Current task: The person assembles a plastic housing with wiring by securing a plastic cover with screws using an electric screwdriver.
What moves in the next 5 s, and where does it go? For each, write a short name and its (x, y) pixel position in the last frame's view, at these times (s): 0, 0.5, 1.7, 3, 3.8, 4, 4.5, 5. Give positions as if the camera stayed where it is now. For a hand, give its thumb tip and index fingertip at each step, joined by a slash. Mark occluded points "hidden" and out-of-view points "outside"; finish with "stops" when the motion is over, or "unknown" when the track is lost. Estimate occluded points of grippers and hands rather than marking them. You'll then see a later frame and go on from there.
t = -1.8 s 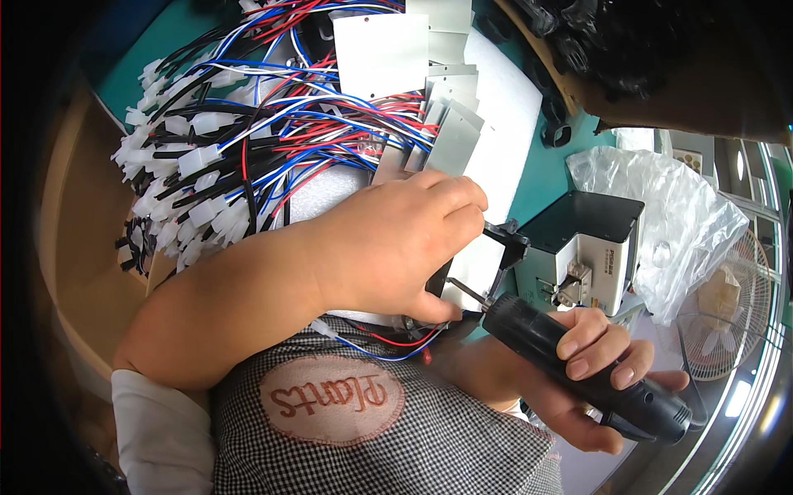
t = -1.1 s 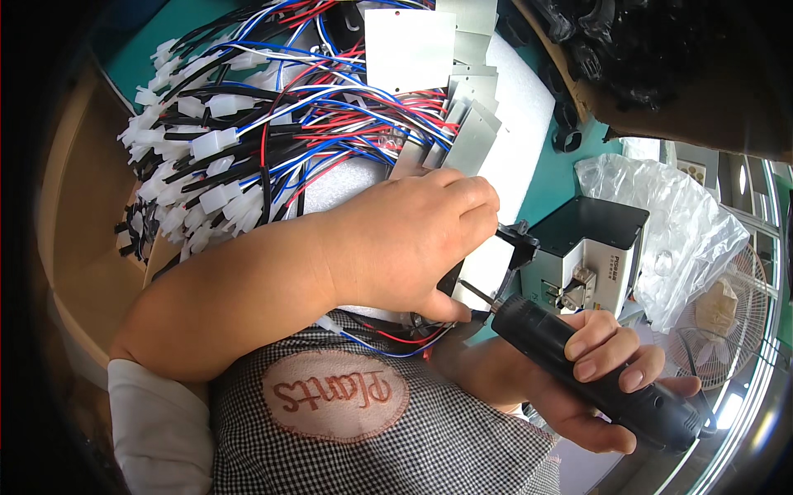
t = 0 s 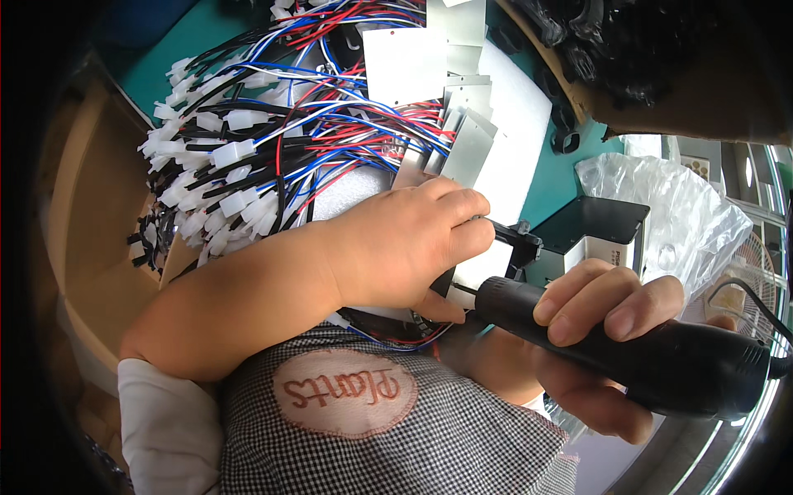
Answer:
black electric screwdriver: (613, 346) (628, 357) (612, 361) (615, 322) (615, 309) (618, 316) (607, 362) (606, 368)
silver plate with wires: (482, 269) (482, 276) (482, 272) (494, 277) (492, 283) (487, 282) stops
left hand: (445, 303)/(463, 245) (449, 318)/(477, 244) (450, 313)/(470, 247) (458, 317)/(489, 242) (453, 314)/(483, 252) (443, 310)/(474, 251) (438, 310)/(470, 248) unknown
right hand: (608, 470)/(735, 316) (654, 457)/(727, 334) (598, 476)/(729, 337) (660, 396)/(703, 297) (657, 371)/(687, 304) (664, 383)/(701, 313) (625, 456)/(715, 350) (608, 467)/(716, 363)

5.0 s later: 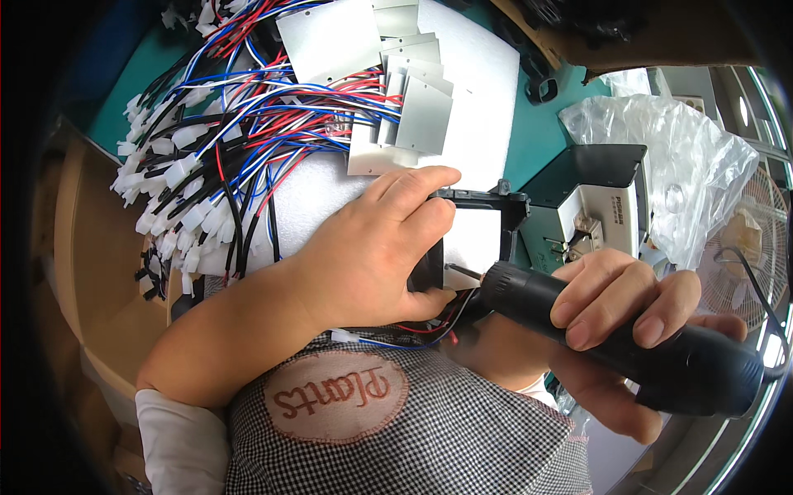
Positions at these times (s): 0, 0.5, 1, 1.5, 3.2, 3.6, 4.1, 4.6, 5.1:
black electric screwdriver: (613, 335) (622, 335) (618, 335) (620, 327) (635, 254) (629, 273) (627, 260) (620, 283) (659, 300)
black plastic housing: (466, 246) (466, 245) (466, 246) (465, 249) (134, 291) hidden hidden hidden hidden
right hand: (625, 455)/(748, 319) (634, 455)/(750, 318) (613, 463)/(752, 317) (616, 468)/(762, 271) (681, 327)/(704, 233) (661, 333)/(688, 240) (613, 250)/(658, 225) (556, 271)/(654, 236) (643, 320)/(676, 251)

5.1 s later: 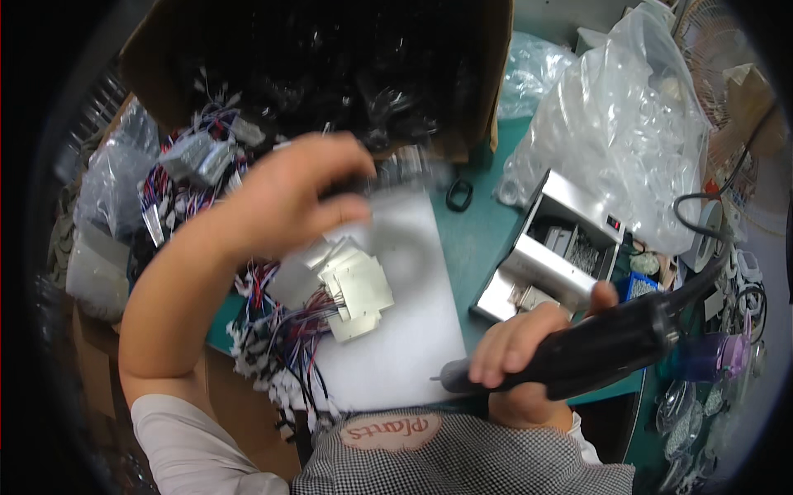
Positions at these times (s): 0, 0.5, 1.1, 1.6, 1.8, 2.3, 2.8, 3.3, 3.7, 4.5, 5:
black electric screwdriver: (564, 355) (601, 397) (606, 399) (605, 397) (607, 399) (609, 394) (613, 394) (598, 388) (561, 371) (543, 365) (542, 362)
black plastic housing: (390, 176) (399, 354) stops
clear plastic lens: hidden hidden hidden hidden hidden hidden (657, 118) (433, 241) (369, 325) (406, 358) (402, 355)
left hand: (357, 217)/(360, 177) (348, 375)/(360, 372) (655, 178)/(656, 164) (642, 198)/(639, 171) (653, 182)/(647, 156) (638, 158)/(645, 139) (645, 131)/(665, 109) (398, 201)/(441, 232) (374, 325)/(362, 309) (398, 353)/(390, 354) (402, 387)/(402, 363)
right hand: (507, 396)/(604, 265) (577, 439)/(672, 315) (522, 417)/(645, 349) (513, 417)/(635, 344) (515, 423)/(637, 347) (525, 423)/(634, 335) (524, 419)/(638, 331) (566, 414)/(658, 318) (570, 394)/(646, 292) (574, 391)/(629, 304) (576, 396)/(632, 304)

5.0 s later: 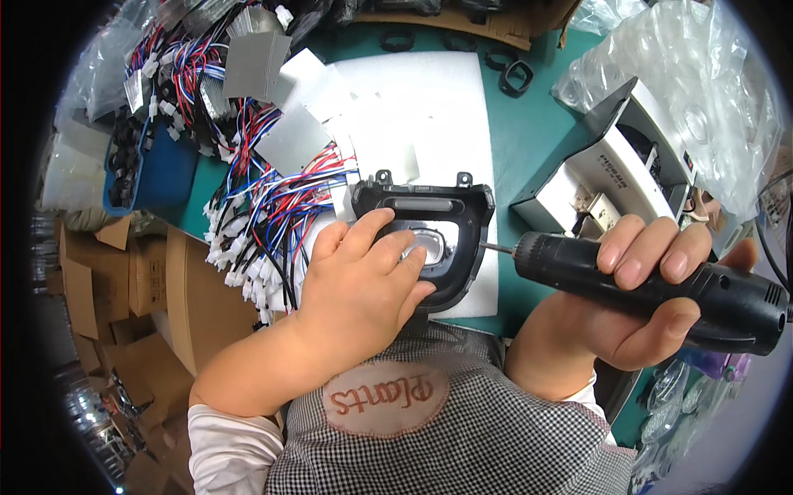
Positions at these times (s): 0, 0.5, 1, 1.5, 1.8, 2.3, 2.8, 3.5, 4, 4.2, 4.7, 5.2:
black electric screwdriver: (644, 285) (661, 292) (668, 297) (641, 285) (635, 279) (640, 289) (637, 279) (685, 326) (695, 327) (692, 319) (684, 296) (631, 318)
small black plastic ring: (515, 78) (498, 81) (476, 86) (423, 251) (424, 250) (434, 243) (434, 243) (434, 243) (434, 243) (434, 243) (434, 243) hidden
silver plate with wires: (292, 140) (292, 140) (292, 140) (292, 140) (292, 140) (292, 140) (292, 140) (101, 68) (185, 107) (207, 186) (304, 238) (426, 241)
left hand: (415, 290)/(422, 257) (532, 103)/(522, 78) (494, 77)/(480, 61) (400, 283)/(403, 269) (404, 276)/(405, 265) (392, 269)/(407, 233) (264, 154)/(306, 105) unknown
right hand: (683, 340)/(752, 240) (689, 343)/(755, 251) (680, 368)/(758, 256) (678, 347)/(750, 240) (678, 343)/(748, 234) (679, 335)/(748, 236) (670, 306)/(742, 223) (706, 401)/(775, 307) (698, 413)/(765, 318) (695, 395)/(762, 306) (705, 372)/(755, 260) (650, 456)/(758, 259)

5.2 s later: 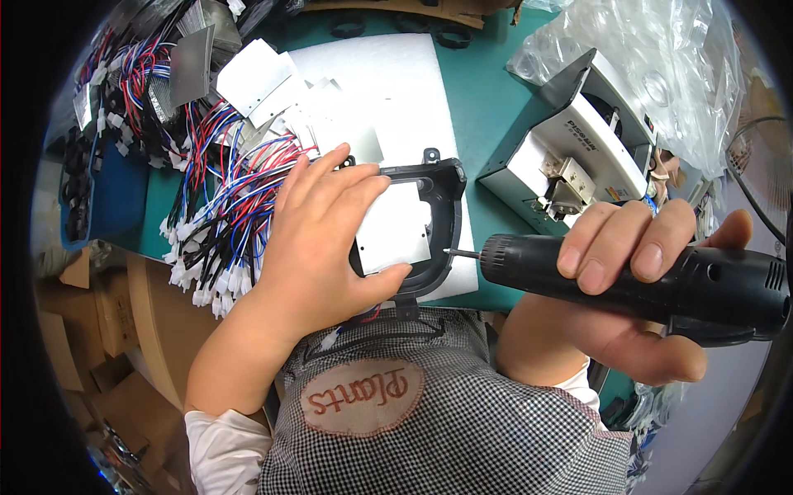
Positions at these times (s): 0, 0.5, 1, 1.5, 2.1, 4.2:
black electric screwdriver: (629, 280) (607, 246) (602, 265) (696, 267) (669, 251) (615, 244)
black plastic housing: (399, 231) (399, 231) (405, 229) (427, 237) (424, 237) (142, 324)
silver plate with wires: (390, 228) (400, 225) (406, 224) (424, 231) (420, 232) hidden
left hand: (384, 263)/(381, 183) (390, 261)/(395, 183) (400, 259)/(403, 185) (410, 267)/(419, 190) (399, 271)/(407, 186) (147, 346)/(144, 335)
right hand: (672, 415)/(749, 206) (647, 385)/(718, 170) (589, 376)/(696, 151) (740, 356)/(771, 241) (719, 341)/(743, 185) (699, 322)/(714, 166)

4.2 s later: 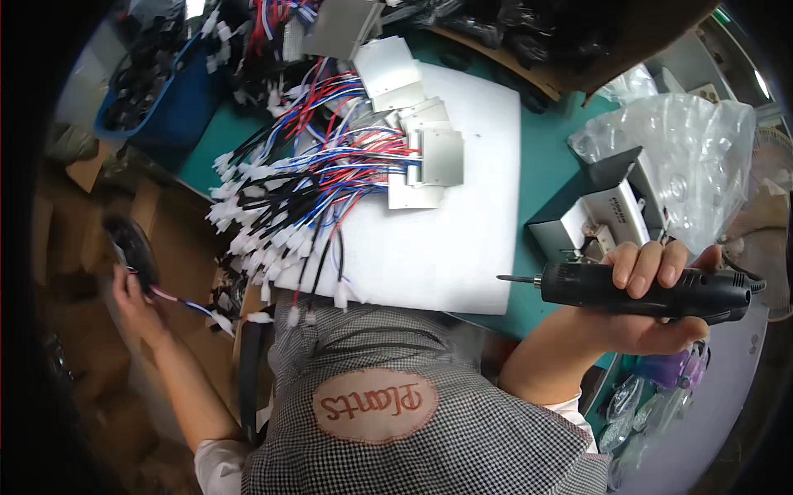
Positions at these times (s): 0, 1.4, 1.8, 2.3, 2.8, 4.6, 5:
black electric screwdriver: (642, 290) (632, 276) (635, 273) (674, 297) (671, 316) (648, 287) (651, 284)
black plastic housing: hidden (508, 26) (499, 34) (475, 227) (471, 241) stops
clear plastic lens: hidden hidden hidden hidden hidden (504, 241) (485, 241)
left hand: (126, 277)/(125, 265) (550, 23)/outside (533, 39)/(519, 1) (439, 282)/(454, 269) (608, 195)/(632, 185) (456, 242)/(463, 233) (445, 294)/(466, 256)
right hand: (701, 346)/(716, 238) (590, 303)/(639, 232) (590, 308)/(643, 232) (672, 356)/(708, 259) (645, 365)/(684, 282) (673, 348)/(696, 254) (671, 351)/(701, 253)

